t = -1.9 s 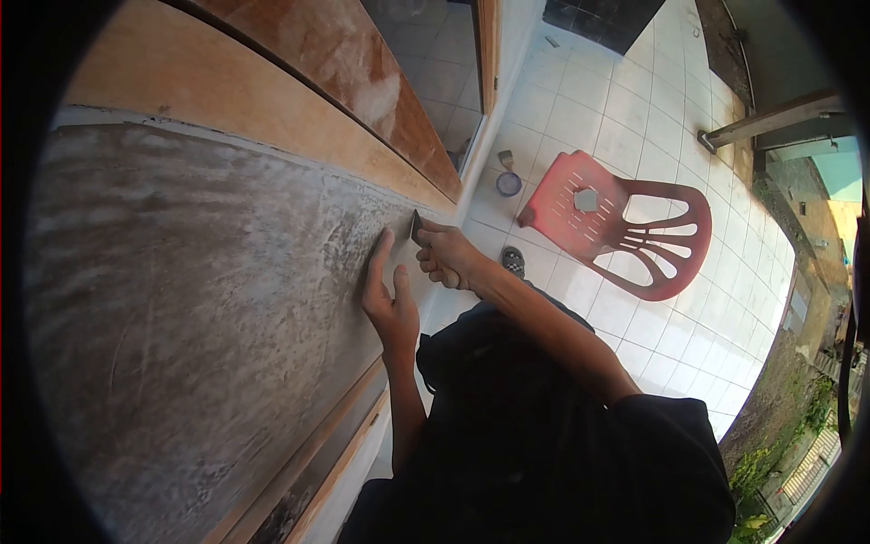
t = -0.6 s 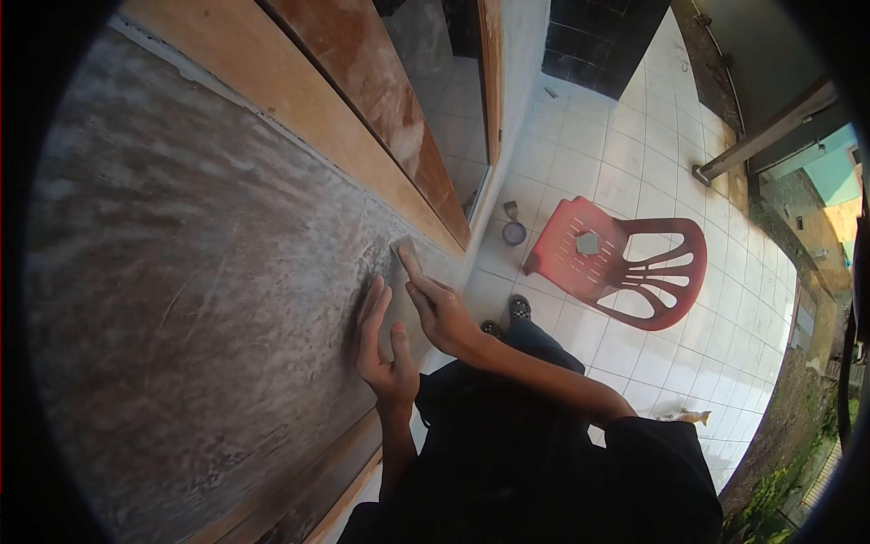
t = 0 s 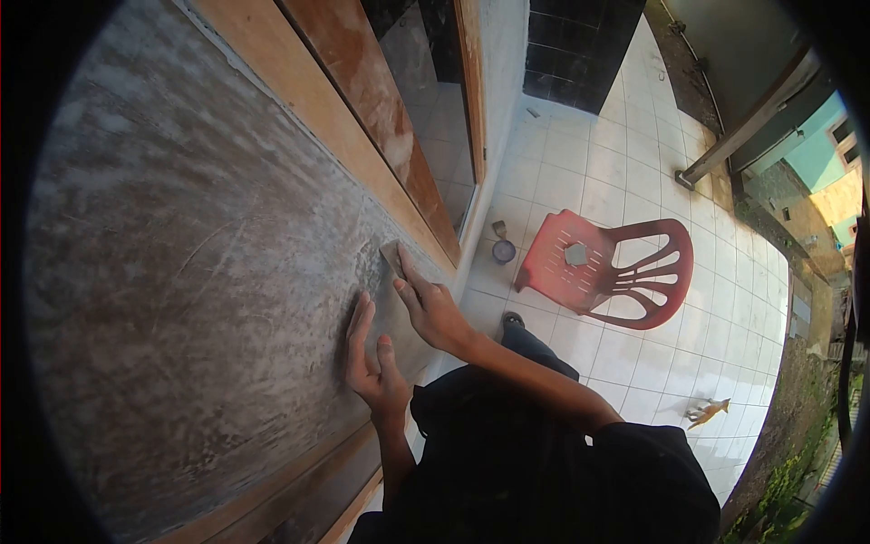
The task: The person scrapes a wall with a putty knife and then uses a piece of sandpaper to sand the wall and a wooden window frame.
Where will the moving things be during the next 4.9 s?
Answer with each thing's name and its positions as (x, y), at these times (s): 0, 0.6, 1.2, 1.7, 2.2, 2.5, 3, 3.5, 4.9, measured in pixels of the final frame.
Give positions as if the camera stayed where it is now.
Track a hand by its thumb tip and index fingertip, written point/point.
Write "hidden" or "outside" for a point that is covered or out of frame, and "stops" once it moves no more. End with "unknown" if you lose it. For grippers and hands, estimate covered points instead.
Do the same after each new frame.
metal putty knife: (394, 261) (395, 259) (394, 261) (395, 257) (393, 257) (402, 240) (417, 232) (422, 224) (417, 219)
right hand: (399, 284)/(404, 244) (398, 274)/(407, 240) (397, 276)/(405, 252) (398, 272)/(405, 246) (396, 275)/(404, 250) (407, 260)/(410, 224) (417, 257)/(408, 227) (428, 249)/(401, 230) (406, 228)/(409, 226)

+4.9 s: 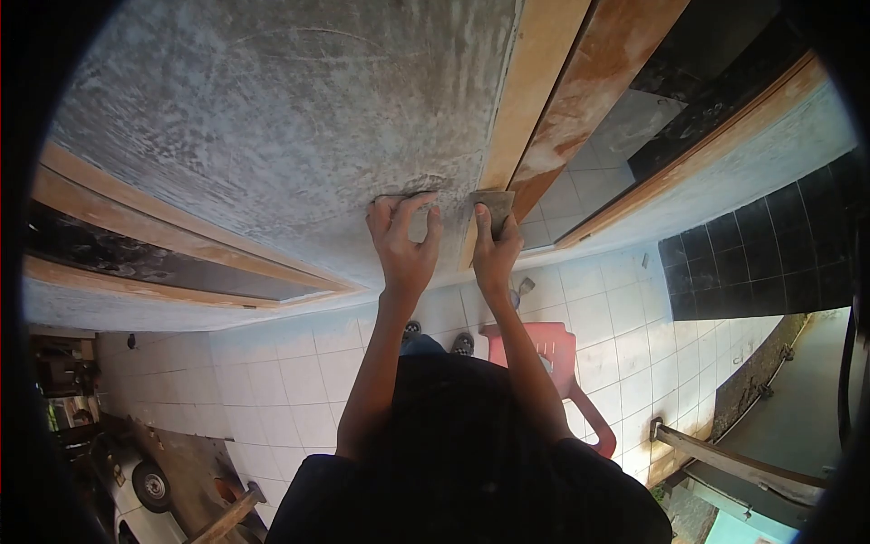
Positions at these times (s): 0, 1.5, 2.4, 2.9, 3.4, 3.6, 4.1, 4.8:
metal putty knife: (493, 212) (494, 213) (479, 188) (480, 195) (473, 191) (471, 195) (463, 182) (461, 192)
left hand: (434, 213)/(431, 198) (453, 203)/(435, 202) (416, 206)/(410, 203) (417, 207)/(411, 202) (413, 210)/(413, 203) (398, 192)/(404, 197) (398, 186)/(407, 205) (391, 186)/(395, 192)
right hand: (480, 207)/(483, 208) (480, 205)/(480, 213) (463, 188)/(467, 202) (464, 190)/(466, 204) (461, 189)/(463, 204) (454, 189)/(457, 201) (453, 180)/(452, 204) (451, 188)/(445, 210)

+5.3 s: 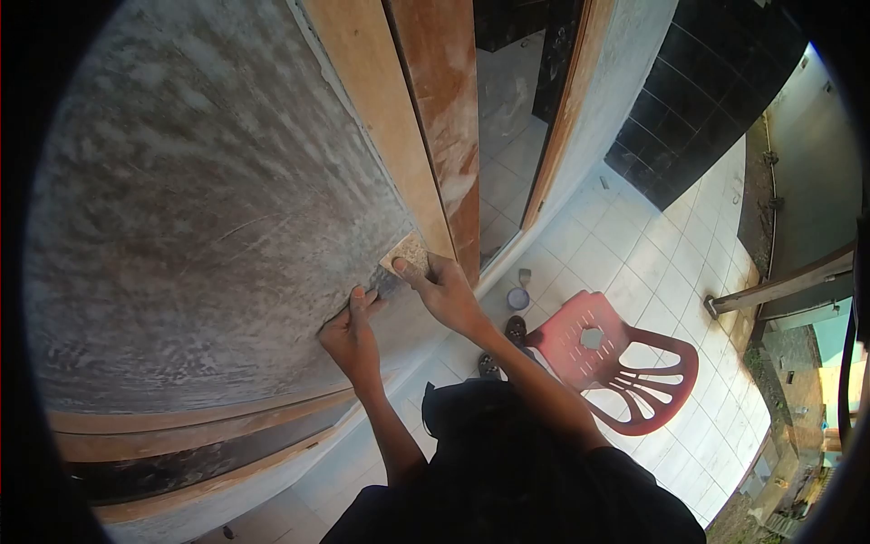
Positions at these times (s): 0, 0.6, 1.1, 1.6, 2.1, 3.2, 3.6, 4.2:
left hand: (357, 288)/(363, 290) (360, 289)/(369, 294) (360, 280)/(376, 283) (362, 280)/(380, 280) (360, 278)/(381, 280) (360, 277)/(382, 278) (361, 276)/(382, 277) (368, 277)/(388, 275)
right hand: (397, 262)/(409, 282) (403, 253)/(411, 274) (404, 259)/(416, 270) (402, 254)/(408, 266) (405, 264)/(408, 271) (404, 260)/(411, 280) (408, 253)/(417, 269) (408, 259)/(427, 276)

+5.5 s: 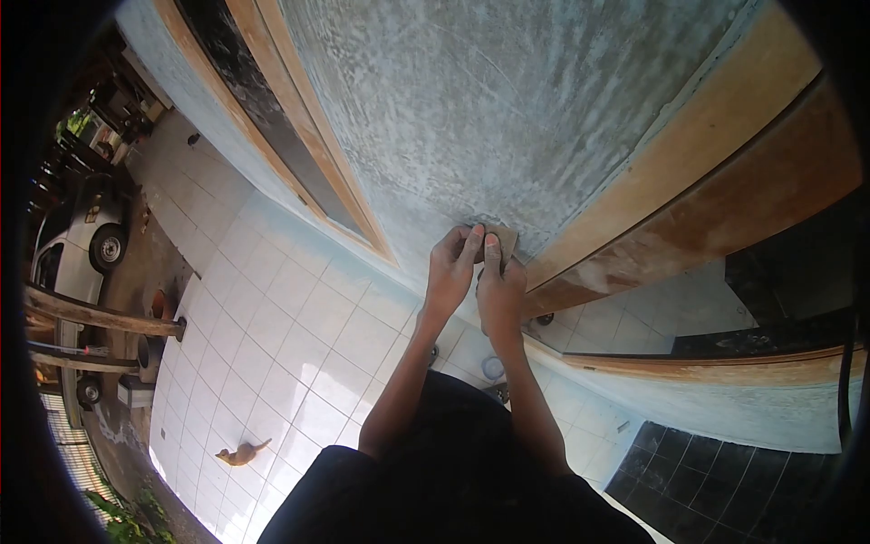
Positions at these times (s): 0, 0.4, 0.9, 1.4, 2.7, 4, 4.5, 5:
metal putty knife: (500, 243) (499, 246) (497, 248) (501, 260) (496, 276) (485, 290) (466, 292) (477, 300)
left hand: (480, 229)/(485, 245) (476, 227)/(481, 242) (484, 280)/(480, 257) (508, 294)/(496, 259) (509, 296)/(490, 276) (489, 304)/(486, 292) (471, 298)/(470, 292) (480, 305)/(478, 301)
right hand: (492, 245)/(481, 256) (494, 241)/(478, 263) (490, 250)/(478, 279) (540, 286)/(544, 276) (542, 290)/(538, 283) (563, 297)/(557, 288) (542, 294)/(550, 282) (537, 294)/(547, 286)

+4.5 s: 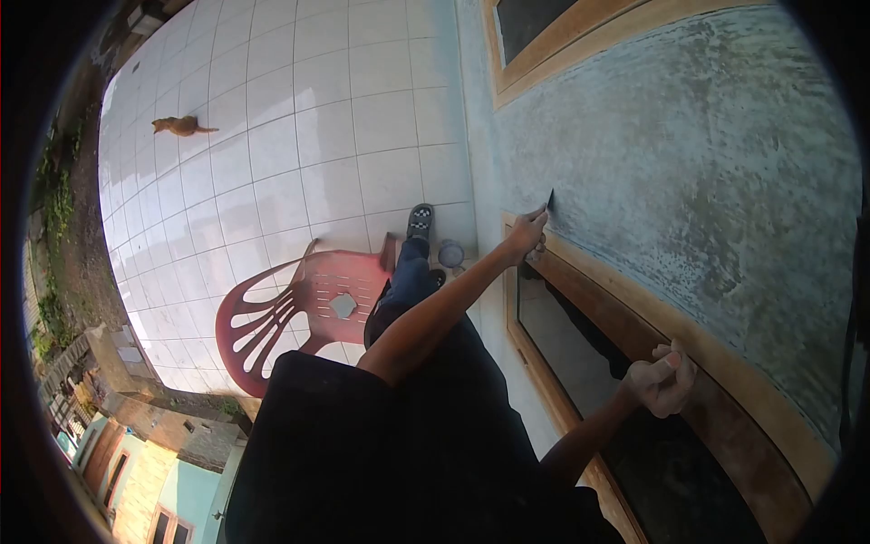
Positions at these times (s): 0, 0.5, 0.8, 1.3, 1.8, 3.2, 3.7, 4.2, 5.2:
metal putty knife: (548, 205) (541, 218) (529, 219) (531, 217) (522, 209) (498, 222) (496, 234) (495, 245) (496, 259)
left hand: (549, 217)/(547, 208) (540, 227)/(538, 219) (530, 227)/(527, 221) (527, 223)/(526, 216) (523, 217)/(520, 211) (495, 227)/(497, 225) (498, 236)/(499, 235) (493, 251)/(497, 250) (495, 264)/(500, 262)
right hand: (677, 356)/(678, 346) (671, 347)/(671, 343) (670, 362)/(673, 348) (613, 287)/(611, 285) (551, 219)/(547, 209) (517, 201)/(514, 195) (514, 202)/(512, 196) (492, 213)/(491, 213) (491, 216)/(491, 214)

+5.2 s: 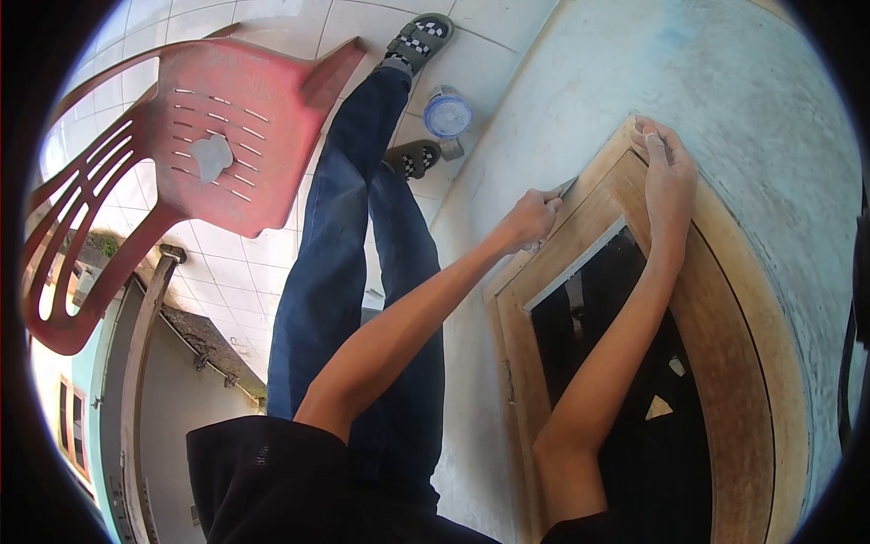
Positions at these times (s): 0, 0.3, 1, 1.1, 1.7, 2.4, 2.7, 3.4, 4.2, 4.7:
metal putty knife: (561, 192) (543, 188) (550, 217) (549, 226) (539, 240) (510, 269) (518, 261) (507, 271) (524, 253) (512, 264)
left hand: (560, 205)/(561, 199) (545, 198)/(543, 193) (546, 225)/(547, 216) (546, 238)/(546, 223) (538, 257)/(535, 239) (504, 283)/(508, 266) (512, 276)/(516, 259) (499, 282)/(506, 265) (511, 272)/(520, 255) (501, 275)/(510, 261)

